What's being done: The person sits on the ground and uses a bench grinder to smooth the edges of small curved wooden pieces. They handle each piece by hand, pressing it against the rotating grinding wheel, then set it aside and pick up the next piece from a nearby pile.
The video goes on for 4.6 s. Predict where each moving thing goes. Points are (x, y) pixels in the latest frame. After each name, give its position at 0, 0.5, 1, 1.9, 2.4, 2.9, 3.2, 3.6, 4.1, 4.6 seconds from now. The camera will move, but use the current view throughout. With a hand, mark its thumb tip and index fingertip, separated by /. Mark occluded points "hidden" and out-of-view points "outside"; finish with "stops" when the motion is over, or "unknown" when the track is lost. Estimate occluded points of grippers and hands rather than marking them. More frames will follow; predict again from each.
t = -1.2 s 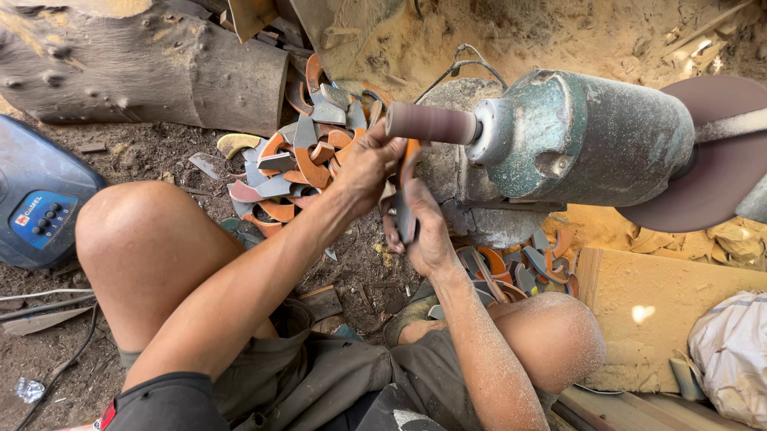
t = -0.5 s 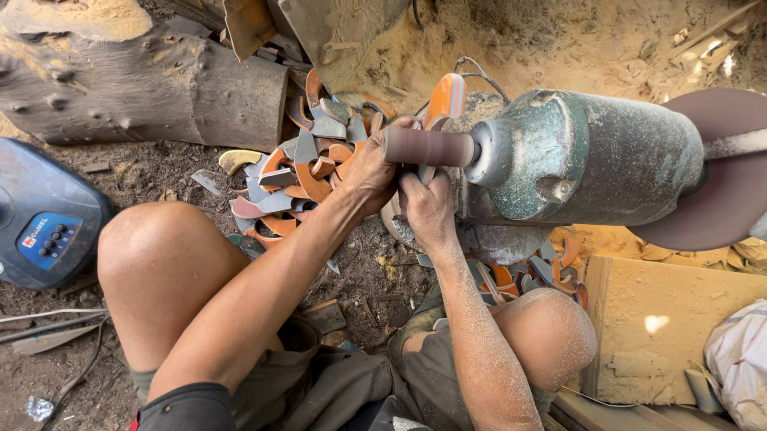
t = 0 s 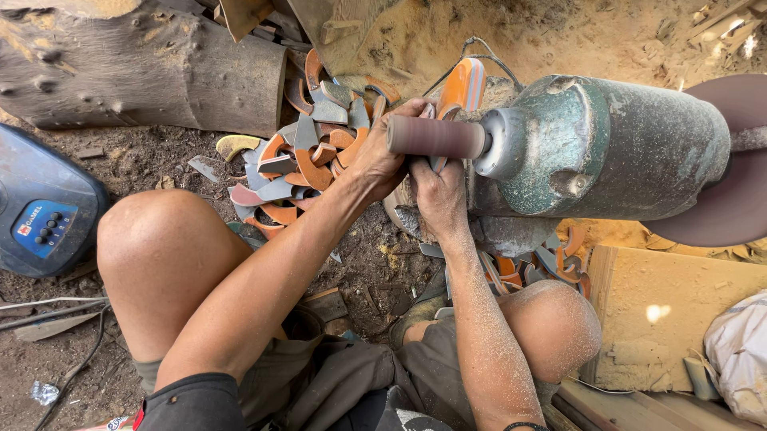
curved orange and gray wooden piece: (448, 117) (444, 120) (439, 137) (435, 157) (434, 157) (430, 181) (435, 165) (441, 136) (432, 169) (430, 169)
left hand: (430, 113)/(440, 108) (427, 126)/(434, 113) (425, 150)/(437, 149) (423, 148)/(431, 146) (422, 154)/(426, 151) (417, 168)/(430, 159) (419, 154)/(433, 150) (423, 118)/(433, 109) (418, 159)/(433, 153) (414, 155)/(429, 151)
right hand: (414, 156)/(411, 161) (414, 166)/(413, 157) (415, 190)/(420, 199) (424, 192)/(439, 196) (421, 194)/(435, 198) (433, 215)/(439, 215) (435, 198)/(439, 206) (422, 180)/(442, 162) (439, 208)/(439, 210) (439, 205)/(439, 216)

